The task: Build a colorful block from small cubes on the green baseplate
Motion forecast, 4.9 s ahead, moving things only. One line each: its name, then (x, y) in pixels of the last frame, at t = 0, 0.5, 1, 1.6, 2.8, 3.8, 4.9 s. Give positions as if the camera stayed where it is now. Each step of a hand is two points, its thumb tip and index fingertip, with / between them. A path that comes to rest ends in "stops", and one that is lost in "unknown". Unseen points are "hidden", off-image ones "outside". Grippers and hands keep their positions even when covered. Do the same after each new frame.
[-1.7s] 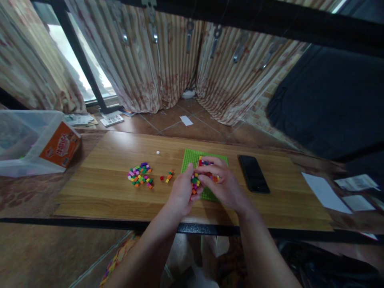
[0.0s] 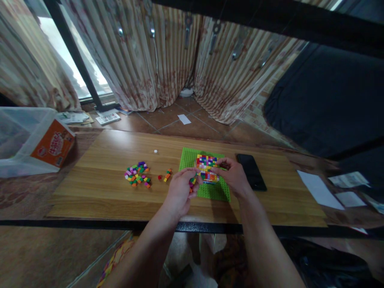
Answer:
small green cube: hidden hidden hidden (204, 172) (212, 169) hidden hidden
left hand: (197, 173)/(199, 173) (199, 169)/(202, 175) (205, 166)/(203, 178) (207, 172)/(204, 178) (202, 169)/(199, 174) (205, 175)/(203, 177) (202, 168)/(205, 175)
right hand: (210, 169)/(216, 165) (214, 166)/(212, 164) (200, 175)/(196, 174) (204, 175)/(202, 171) (213, 169)/(217, 166) (203, 177)/(198, 175) (220, 168)/(219, 170)

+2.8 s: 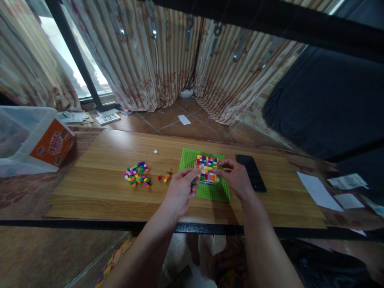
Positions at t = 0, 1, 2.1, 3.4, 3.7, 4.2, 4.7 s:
left hand: (203, 169)/(200, 174) (205, 175)/(204, 178) (203, 168)/(205, 175) (199, 170)/(206, 175) (201, 179)/(203, 179) (210, 172)/(210, 168) (193, 167)/(199, 173)
right hand: (213, 170)/(218, 167) (204, 177)/(198, 175) (220, 168)/(219, 170) (219, 163)/(220, 168) (204, 177)/(199, 175) (206, 175)/(204, 188) (224, 168)/(224, 168)

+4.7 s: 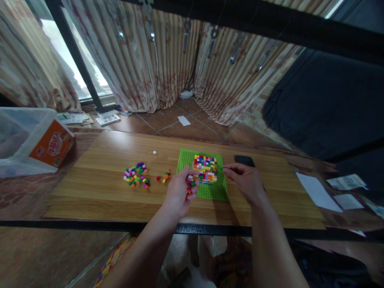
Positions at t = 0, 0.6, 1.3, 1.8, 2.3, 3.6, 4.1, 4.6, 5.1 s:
handful of small colorful cubes: (190, 185) (191, 186) (193, 187) (197, 186) (199, 187) (190, 187) (190, 187) (192, 187) (184, 180)
small dark green cube: (223, 168) (216, 170) (215, 167) hidden hidden hidden hidden hidden hidden
left hand: (192, 167)/(198, 174) (195, 174)/(199, 174) (197, 175)/(201, 175) (203, 167)/(205, 178) (204, 166)/(205, 182) (195, 175)/(200, 174) (194, 175)/(199, 174) (193, 172)/(203, 175) (184, 166)/(187, 161)
right hand: (222, 169)/(223, 169) (216, 170)/(217, 169) (215, 166)/(216, 169) (211, 170)/(206, 169) (203, 176)/(199, 178) (214, 167)/(217, 177) (215, 169)/(217, 176) (220, 166)/(219, 174) (200, 187)/(197, 186)

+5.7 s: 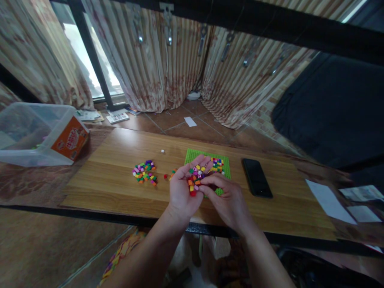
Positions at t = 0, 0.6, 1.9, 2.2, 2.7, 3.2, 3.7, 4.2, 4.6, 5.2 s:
handful of small colorful cubes: (196, 178) (188, 177) (189, 177) (192, 177) (191, 177) (189, 176) (187, 176) (187, 175) (188, 176) (192, 176)
small red cube: (193, 194) (186, 190) (188, 191) (190, 191) (213, 175) (218, 172) (215, 170) hidden hidden hidden
left hand: (192, 165)/(201, 155) (183, 164)/(190, 157) (184, 163)/(193, 158) (186, 163)/(196, 159) (186, 163)/(195, 160) (185, 163)/(193, 160) (184, 162)/(192, 159) (183, 162)/(191, 159) (184, 162)/(192, 158) (188, 162)/(197, 157)
right hand: (200, 187)/(199, 188) (231, 171)/(228, 170) (220, 171)/(222, 171) (193, 195)/(189, 192) (215, 178)/(213, 177) (223, 173)/(219, 173) (219, 172)/(217, 173) (216, 172)/(223, 170) (216, 171)/(223, 172) (203, 180)/(197, 174)

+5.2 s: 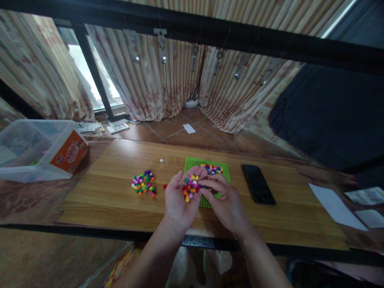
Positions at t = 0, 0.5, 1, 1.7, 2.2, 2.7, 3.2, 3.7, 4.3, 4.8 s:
small purple cube: (199, 186) (225, 175) (213, 178) (214, 178) hidden hidden hidden hidden hidden hidden
small pink cube: hidden hidden hidden hidden hidden (196, 187) (220, 174) (213, 177) (213, 177) hidden
left hand: (186, 172)/(196, 166) (181, 172)/(190, 168) (179, 171)/(189, 168) (178, 170)/(190, 169) (179, 169)/(192, 168) (181, 170)/(194, 168) (176, 170)/(187, 168) (176, 169)/(188, 168) (177, 169)/(188, 167) (180, 169)/(194, 167)
right hand: (202, 190)/(196, 184) (227, 174)/(225, 176) (216, 179)/(215, 180) (214, 177)/(219, 181) (204, 187)/(200, 185) (198, 189)/(194, 187) (221, 174)/(220, 174) (214, 176)/(215, 178) stops

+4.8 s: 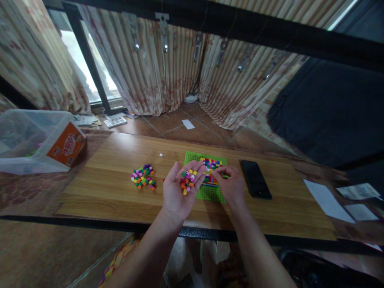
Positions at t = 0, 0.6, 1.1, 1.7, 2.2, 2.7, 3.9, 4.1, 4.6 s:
left hand: (180, 162)/(194, 161) (181, 162)/(198, 162) (178, 164)/(193, 164) (176, 165)/(188, 166) (175, 165)/(187, 166) (175, 163)/(191, 163) (177, 167)/(188, 166) stops
right hand: (215, 171)/(215, 173) (203, 174)/(198, 169) (212, 171)/(209, 170) (212, 172)/(209, 172) (210, 171)/(217, 168) (215, 169)/(218, 167) (214, 170)/(210, 171) (210, 172)/(208, 172) (211, 172)/(210, 172)

